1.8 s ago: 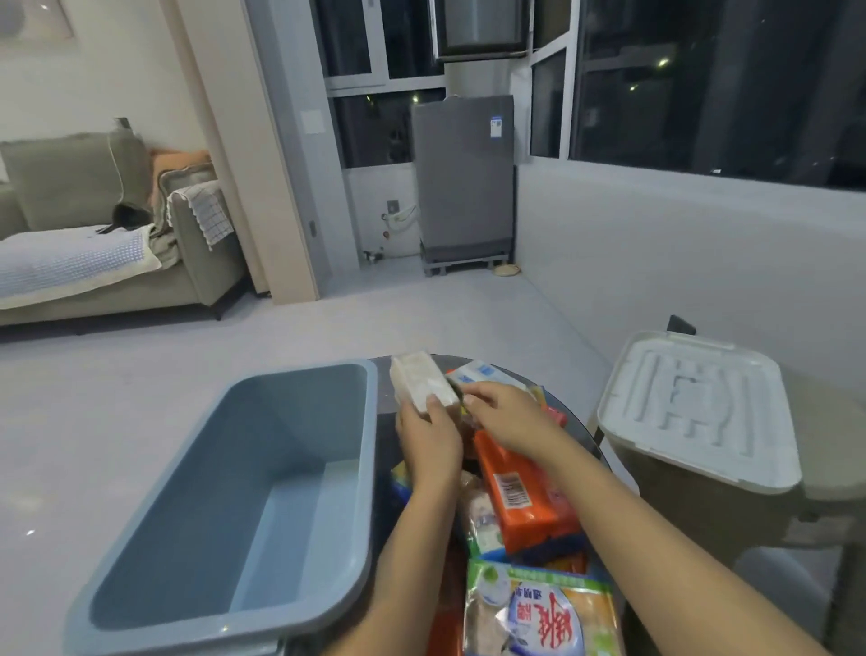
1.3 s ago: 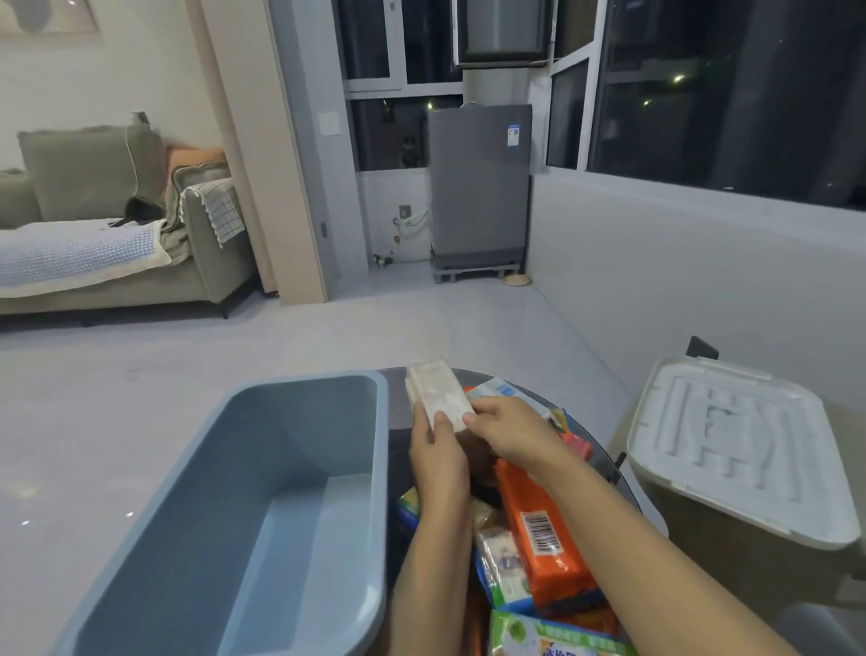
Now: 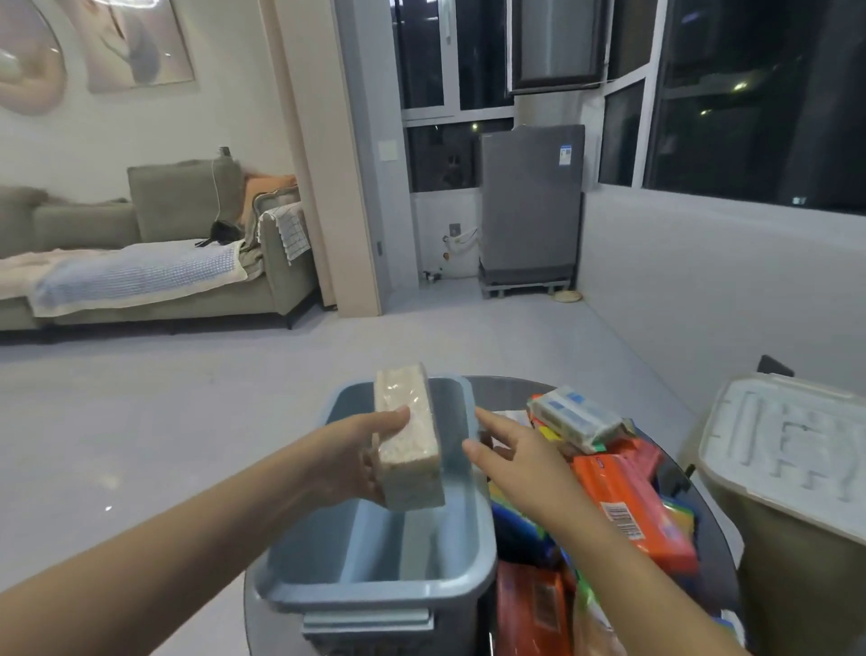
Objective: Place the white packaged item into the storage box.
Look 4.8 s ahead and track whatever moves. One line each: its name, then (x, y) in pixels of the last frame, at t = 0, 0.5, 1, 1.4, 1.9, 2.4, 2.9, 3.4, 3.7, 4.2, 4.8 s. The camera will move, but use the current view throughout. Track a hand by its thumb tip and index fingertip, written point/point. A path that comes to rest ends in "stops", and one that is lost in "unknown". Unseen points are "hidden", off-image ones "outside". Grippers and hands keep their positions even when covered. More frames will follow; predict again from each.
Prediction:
cream-white wrapped soap block: (407, 436) (441, 472) (441, 483) (434, 480) stops
white soap pack with pink end: (511, 422) (511, 422) (511, 422) (511, 422) (511, 422) (511, 422) (524, 441) (524, 440) (524, 436) (531, 424) (513, 363)
white and blue soap pack with green end: (578, 418) (578, 418) (578, 418) (578, 418) (581, 418) (572, 415) (570, 412) (567, 412) (567, 413) (566, 412) (564, 386)
left hand: (411, 415)/(420, 439) (440, 458)/(447, 477) (446, 445)/(443, 470) (454, 387)/(452, 384) (559, 397)/(552, 412) (570, 403)/(563, 415) (527, 413)/(507, 418) (530, 428)/(502, 430) (520, 423)/(501, 428) (533, 419)/(509, 421) (503, 357)/(495, 374)
right hand: (462, 439)/(464, 399) (468, 442)/(454, 433) (466, 437)/(456, 417) (505, 438)/(495, 419) (605, 416)/(605, 397) (582, 410)/(596, 408) (587, 403)/(602, 391) (586, 402)/(603, 395) (586, 402)/(604, 394) (585, 402)/(602, 395) (585, 380)/(589, 365)

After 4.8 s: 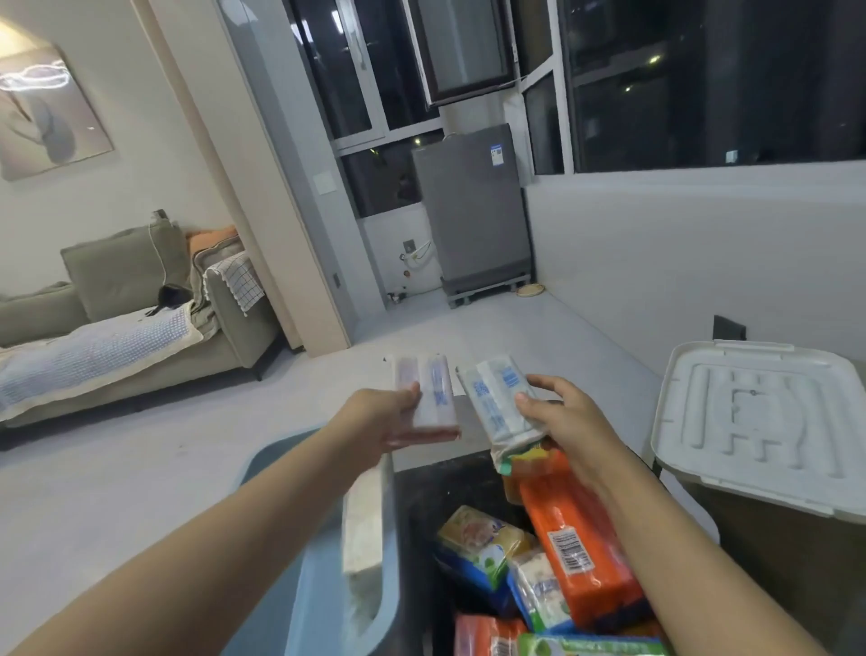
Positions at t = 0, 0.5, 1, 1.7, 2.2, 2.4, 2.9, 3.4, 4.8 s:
white soap pack with pink end: (425, 399) (297, 547) (318, 619) (372, 609) (376, 609) (364, 614) (364, 614) hidden hidden
white and blue soap pack with green end: (502, 403) (388, 460) (372, 478) (369, 483) (370, 482) (364, 491) (317, 533) (367, 594) (369, 598)
left hand: (425, 389)/(423, 408) (310, 527)/(325, 542) (345, 586)/(355, 614) (382, 614)/(369, 640) (395, 596)/(390, 628) (372, 544)/(360, 589) (323, 492)/(342, 503) (368, 585)/(368, 600) (518, 536)/(531, 504)
right hand: (514, 396)/(519, 377) (406, 446)/(410, 426) (394, 464)/(399, 447) (391, 465)/(398, 450) (393, 462)/(398, 446) (388, 468)/(393, 444) (342, 509)/(349, 491) (390, 503)/(383, 458) (556, 530)/(559, 473)

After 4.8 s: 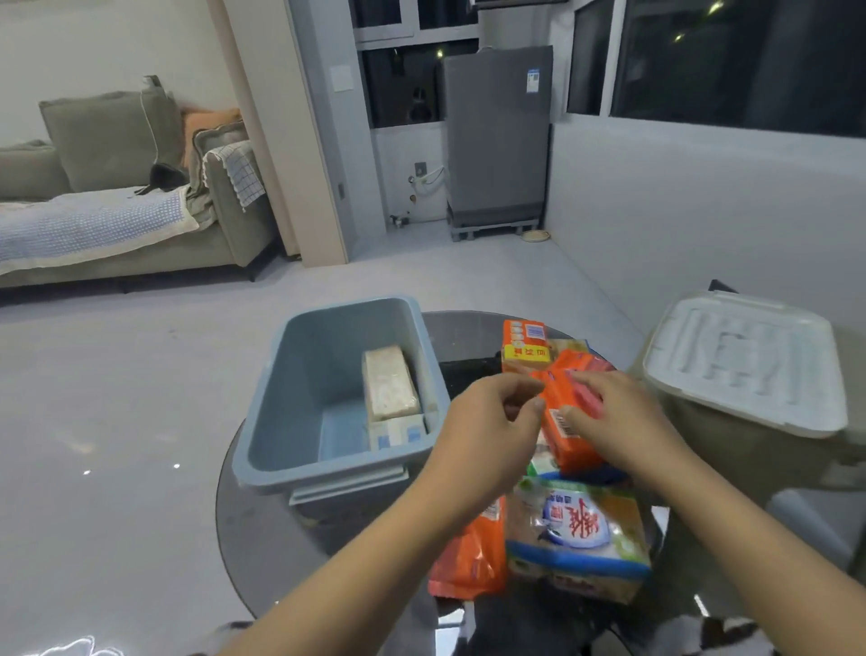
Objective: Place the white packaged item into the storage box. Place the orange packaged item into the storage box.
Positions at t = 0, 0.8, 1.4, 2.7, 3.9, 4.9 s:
orange soap pack with barcode: (571, 419) (555, 429) (563, 503) (560, 439) (442, 331) (434, 330)
orange soap pack with barcode: (472, 552) (479, 523) (465, 540) (452, 483) (348, 383) (348, 420)
left hand: (542, 390)/(552, 372) (487, 514)/(477, 489) (470, 563)/(429, 529) (421, 491)/(455, 452) (349, 373)/(325, 382) (351, 338)/(362, 357)
right hand: (559, 406)/(567, 366) (544, 408)/(567, 383) (548, 469)/(563, 426) (573, 413)/(555, 388) (446, 343)/(446, 332) (438, 342)/(442, 331)

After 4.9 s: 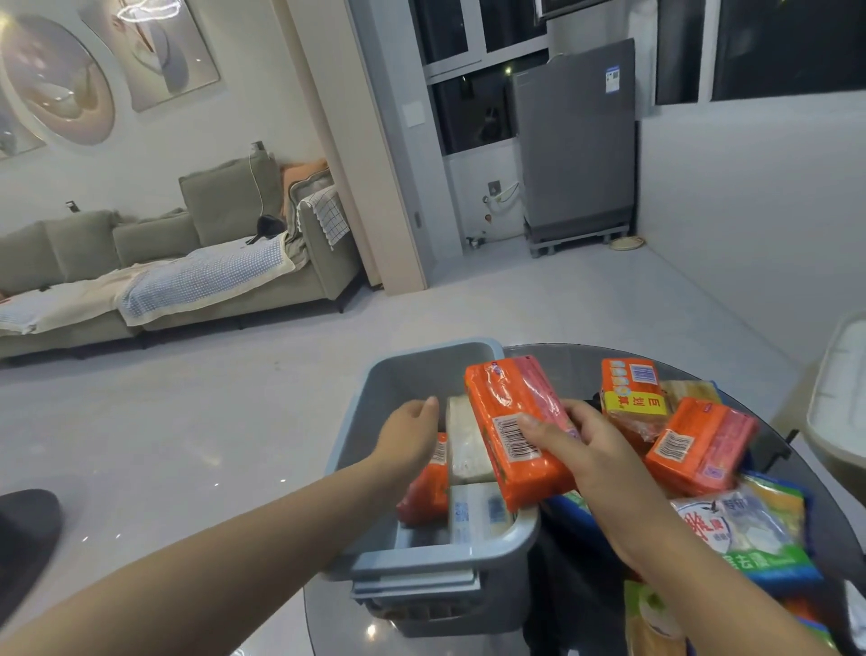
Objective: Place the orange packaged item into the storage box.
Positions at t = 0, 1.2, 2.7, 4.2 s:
orange soap pack with barcode: (522, 429) (414, 466) (416, 458) (415, 450)
left hand: (428, 393)/(440, 411) (364, 408)/(355, 390) (351, 416)/(350, 399) (620, 379)/(622, 394)
right hand: (525, 417)/(529, 393) (409, 470)/(429, 455) (397, 475)/(402, 423) (655, 387)/(653, 388)

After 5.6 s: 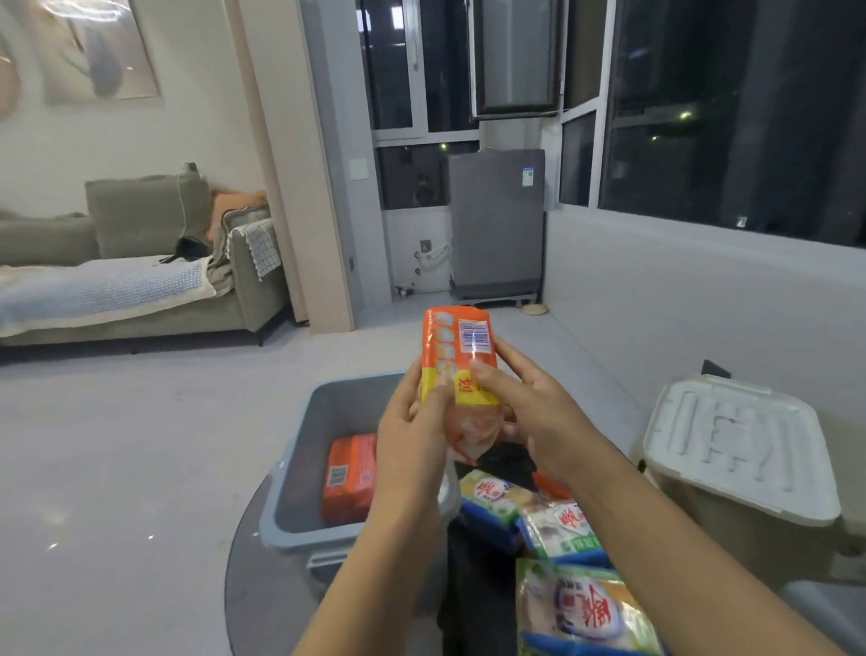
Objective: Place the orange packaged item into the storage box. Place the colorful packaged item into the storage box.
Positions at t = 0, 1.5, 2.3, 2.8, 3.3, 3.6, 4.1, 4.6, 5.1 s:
orange soap pack with yellow label: (460, 375) (348, 527) (339, 521) (347, 517) stops
colorful tan, green and blue soap pack: (585, 609) (585, 609) (585, 609) (585, 609) (585, 609) (580, 611) (580, 615) (579, 552) (499, 439)
left hand: (451, 371)/(448, 342) (315, 473)/(299, 429) (301, 462)/(301, 435) (314, 457)/(318, 424) (494, 502)/(515, 481) (532, 558)/(517, 517) (554, 585)/(566, 586) (582, 547)/(523, 475) (500, 440)/(470, 406)
right hand: (470, 360)/(478, 329) (336, 523)/(347, 532) (340, 502)/(356, 496) (385, 449)/(371, 435) (559, 524)/(543, 509) (608, 591)/(613, 541) (615, 599)/(605, 602) (628, 559)/(613, 553) (543, 448)/(545, 450)

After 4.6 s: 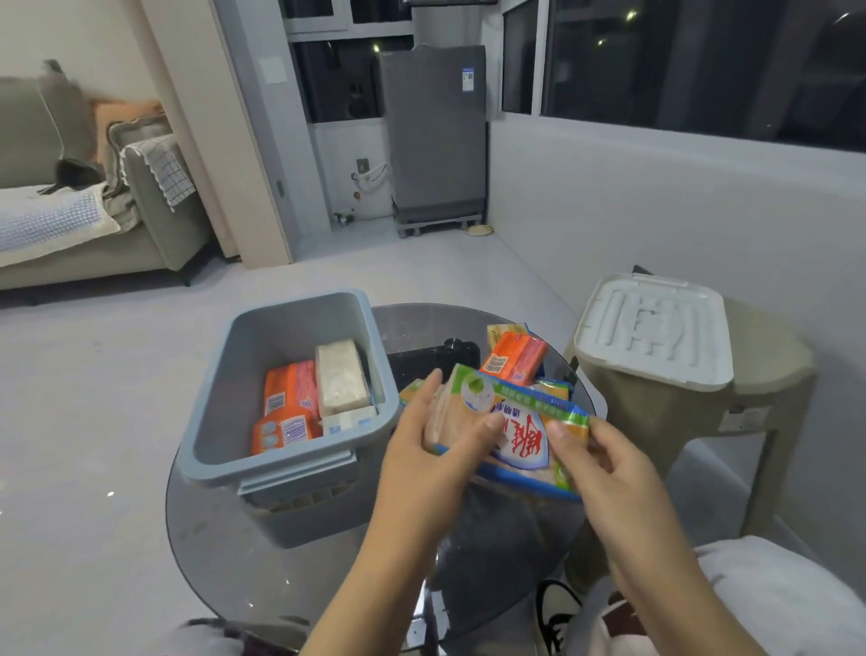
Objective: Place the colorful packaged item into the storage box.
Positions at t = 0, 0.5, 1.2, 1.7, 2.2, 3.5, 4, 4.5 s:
colorful tan, green and blue soap pack: (511, 433) (429, 335) (319, 323) (342, 336) (342, 338) (327, 336) stops
orange soap pack with barcode: (513, 358) (513, 358) (513, 358) (513, 358) (513, 358) (519, 356) (526, 334) (568, 357)
left hand: (510, 423)/(457, 370) (425, 329)/(399, 305) (310, 303)/(318, 322) (328, 309)/(347, 328) (325, 306)/(345, 329) (501, 350)/(505, 371) (514, 342)/(515, 342) (537, 410)/(514, 401)
right hand: (552, 428)/(540, 428) (470, 334)/(474, 339) (358, 331)/(359, 319) (365, 346)/(365, 315) (362, 344)/(366, 314) (527, 357)/(532, 374) (525, 330)/(535, 310) (573, 347)/(577, 334)

